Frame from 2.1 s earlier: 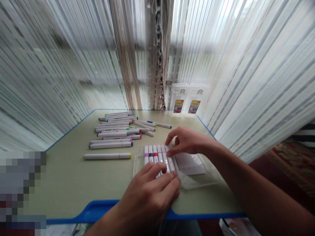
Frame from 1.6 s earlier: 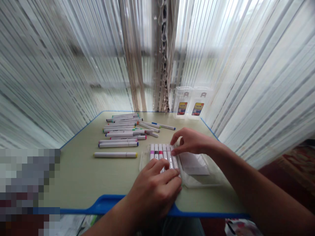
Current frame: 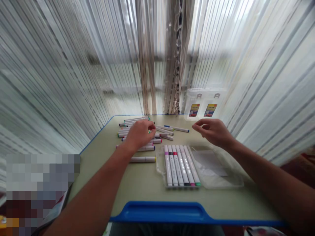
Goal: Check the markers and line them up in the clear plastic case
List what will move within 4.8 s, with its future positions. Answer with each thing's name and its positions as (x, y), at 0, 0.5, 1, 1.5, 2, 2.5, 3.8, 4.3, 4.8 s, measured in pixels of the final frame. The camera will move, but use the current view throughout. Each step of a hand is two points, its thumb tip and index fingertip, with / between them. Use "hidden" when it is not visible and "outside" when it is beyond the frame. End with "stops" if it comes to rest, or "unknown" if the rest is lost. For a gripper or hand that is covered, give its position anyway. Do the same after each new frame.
white marker with dark band: (164, 130) (164, 132) (168, 128) (172, 124) (177, 119) (191, 123) (194, 132) (194, 134) (191, 131)
left hand: (155, 129)/(155, 131) (159, 136)/(159, 135) (160, 132)/(158, 134) (174, 123)/(174, 121) (168, 112)/(165, 109) (185, 132)/(182, 127) (186, 134)/(190, 129) (186, 133)/(189, 134) (184, 134)/(185, 131)
right hand: (192, 126)/(194, 130) (191, 128)/(193, 132) (191, 128)/(192, 132) (190, 128)/(191, 132) (195, 119)/(189, 128) (195, 122)/(193, 122) (196, 132)/(198, 139) (194, 134)/(193, 138) (191, 131)/(191, 134)

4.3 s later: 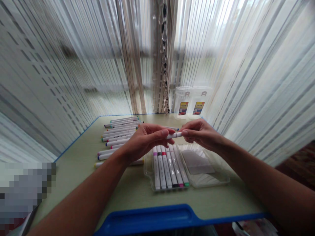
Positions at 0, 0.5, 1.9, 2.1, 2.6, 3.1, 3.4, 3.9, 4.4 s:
white marker with dark band: (181, 134) (178, 131) (176, 133) (178, 136) (176, 135) (172, 131) (169, 128) (168, 124) (168, 123)
left hand: (172, 133)/(175, 133) (170, 134)/(172, 131) (175, 137)/(172, 134) (176, 138)/(177, 136) (177, 139)/(176, 136) (171, 131)/(169, 130) (166, 127)/(164, 127) (157, 121)/(160, 122) (156, 118)/(159, 120)
right hand: (181, 133)/(181, 137) (179, 131)/(179, 133) (173, 138)/(175, 135) (172, 141)/(175, 138) (173, 138)/(174, 138) (174, 135)/(174, 133) (178, 129)/(175, 128) (184, 124)/(179, 121) (182, 127)/(179, 120)

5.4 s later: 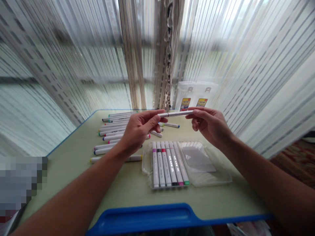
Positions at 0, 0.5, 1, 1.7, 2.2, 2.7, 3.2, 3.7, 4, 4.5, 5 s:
white marker with dark band: (176, 114) (180, 117) (177, 116) (175, 125) (179, 132) (175, 127) (168, 123) (168, 122) (169, 121) (172, 118) (176, 116)
left hand: (163, 118)/(166, 112) (168, 123)/(171, 116) (164, 120)/(164, 118) (171, 129)/(167, 127) (177, 134)/(177, 133) (170, 124)/(173, 126) (158, 117)/(161, 120) (157, 117)/(159, 120) (157, 117)/(160, 120) (162, 117)/(161, 119) (162, 117)/(166, 115)
right hand: (192, 112)/(188, 110) (192, 113)/(189, 111) (192, 113)/(190, 112) (179, 126)/(181, 126) (173, 136)/(177, 134) (177, 128)/(174, 127) (182, 124)/(177, 121) (184, 126)/(178, 120) (187, 123)/(180, 119) (187, 116)/(186, 117) (191, 112)/(189, 114)

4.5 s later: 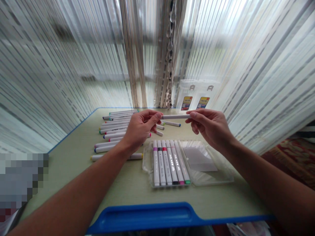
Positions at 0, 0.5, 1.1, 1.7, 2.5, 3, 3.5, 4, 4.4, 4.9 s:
white marker with dark band: (174, 117) (177, 115) (180, 115) (177, 118) (179, 126) (183, 130) (178, 125) (172, 120) (170, 118) (170, 117)
left hand: (163, 115)/(163, 117) (164, 116)/(167, 114) (168, 119)/(171, 114) (168, 120)/(166, 120) (175, 129)/(171, 127) (180, 132)/(180, 130) (169, 123)/(171, 123) (161, 117)/(163, 117) (158, 116)/(160, 116) (159, 115)/(160, 116)
right hand: (189, 114)/(188, 115) (193, 111)/(190, 112) (193, 111)/(191, 112) (190, 112)/(191, 116) (177, 129)/(181, 128) (176, 133)/(180, 133) (178, 127)/(177, 127) (185, 119)/(182, 119) (187, 122)/(183, 116) (189, 118)/(183, 116)

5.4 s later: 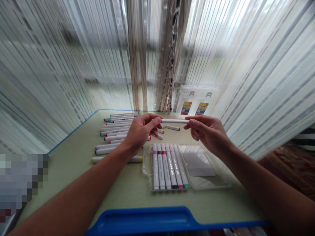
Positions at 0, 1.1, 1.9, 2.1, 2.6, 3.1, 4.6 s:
white marker with dark band: (173, 121) (178, 119) (175, 123) (175, 124) (179, 134) (179, 135) (170, 124)
left hand: (164, 119)/(163, 121) (164, 121)/(168, 117) (168, 124)/(167, 124) (169, 126)/(167, 126) (176, 136)/(174, 134) (176, 137)/(178, 136) (157, 121)/(162, 122)
right hand: (188, 121)/(186, 120) (191, 115)/(189, 118) (188, 120)/(188, 123) (185, 124)/(186, 125) (176, 138)/(179, 136) (175, 138)/(178, 138) (184, 125)/(179, 123)

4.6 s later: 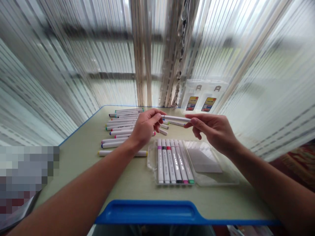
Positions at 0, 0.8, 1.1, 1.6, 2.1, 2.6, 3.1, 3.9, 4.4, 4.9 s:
white marker with dark band: (175, 119) (182, 114) (185, 114) (188, 117) (184, 117) (183, 122) (186, 129) (182, 126) (177, 120) (177, 120)
left hand: (162, 116)/(166, 117) (167, 114)/(172, 113) (172, 117)/(176, 112) (178, 123)/(183, 117) (172, 121)/(173, 119) (177, 125)/(175, 124) (182, 132)/(179, 130) (175, 122)/(176, 124) (166, 116)/(168, 118) (165, 116)/(167, 117)
right hand: (190, 120)/(185, 118) (199, 110)/(195, 111) (200, 110)/(195, 111) (200, 111)/(196, 113) (199, 111)/(196, 113) (190, 121)/(188, 119) (181, 133)/(186, 131) (183, 128)/(184, 128) (192, 124)/(188, 119) (194, 126)/(188, 119)

